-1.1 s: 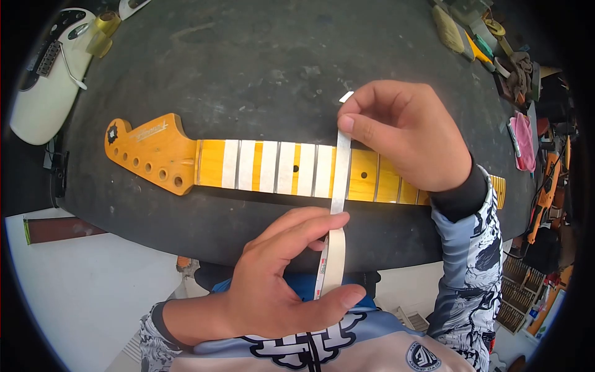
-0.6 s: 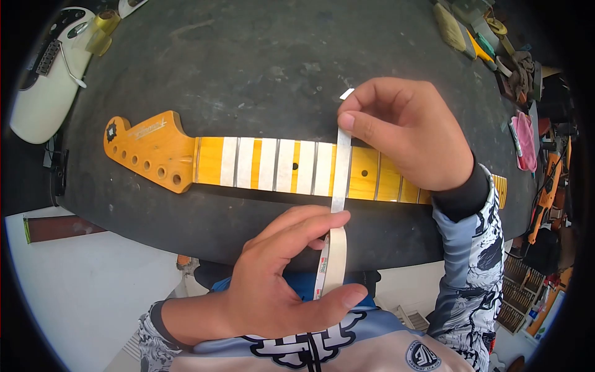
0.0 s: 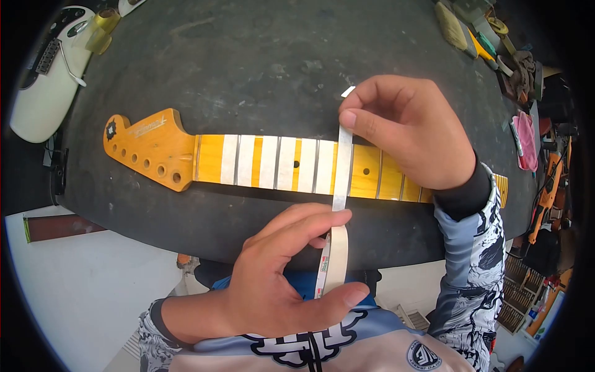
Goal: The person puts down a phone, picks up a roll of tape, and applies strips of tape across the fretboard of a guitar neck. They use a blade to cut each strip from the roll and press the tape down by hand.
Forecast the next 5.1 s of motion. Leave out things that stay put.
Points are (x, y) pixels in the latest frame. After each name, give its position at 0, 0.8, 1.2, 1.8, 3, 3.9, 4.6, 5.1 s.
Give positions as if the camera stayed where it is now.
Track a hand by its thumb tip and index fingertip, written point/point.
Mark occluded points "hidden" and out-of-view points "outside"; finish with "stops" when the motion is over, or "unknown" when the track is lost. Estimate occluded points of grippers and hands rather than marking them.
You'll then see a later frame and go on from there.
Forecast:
roll of masking tape: (334, 261) (333, 260) (333, 260) (333, 260) (335, 272) (334, 272) (332, 268) (339, 275)
silver utility knife blade: (351, 92) (351, 92) (351, 92) (351, 92) (351, 92) (351, 92) (376, 100) (424, 219)

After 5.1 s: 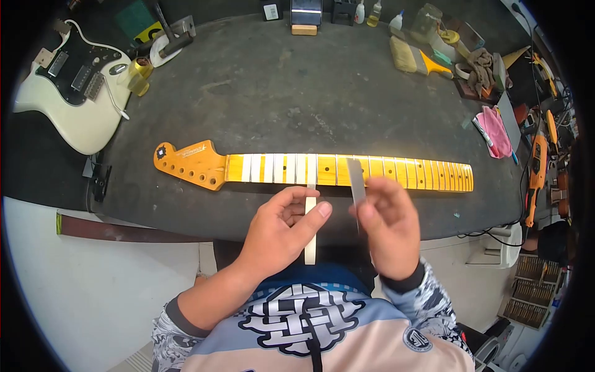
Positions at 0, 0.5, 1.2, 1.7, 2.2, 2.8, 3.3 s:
roll of masking tape: (311, 230) (313, 228) (309, 226) (311, 229) (311, 227) (242, 246) (218, 234)
silver utility knife blade: (358, 188) (366, 202) (327, 194) (323, 191) (314, 190) (349, 121) (346, 125)
left hand: (325, 208)/(320, 197) (327, 260)/(313, 196) (321, 265)/(306, 197) (321, 269)/(307, 198) (323, 263)/(308, 200) (226, 298)/(244, 209) (190, 274)/(226, 193)
right hand: (363, 204)/(367, 178) (368, 215)/(378, 194) (363, 216)/(347, 189) (356, 213)/(342, 189) (344, 212)/(332, 191) (364, 124)/(365, 116) (313, 184)/(312, 166)

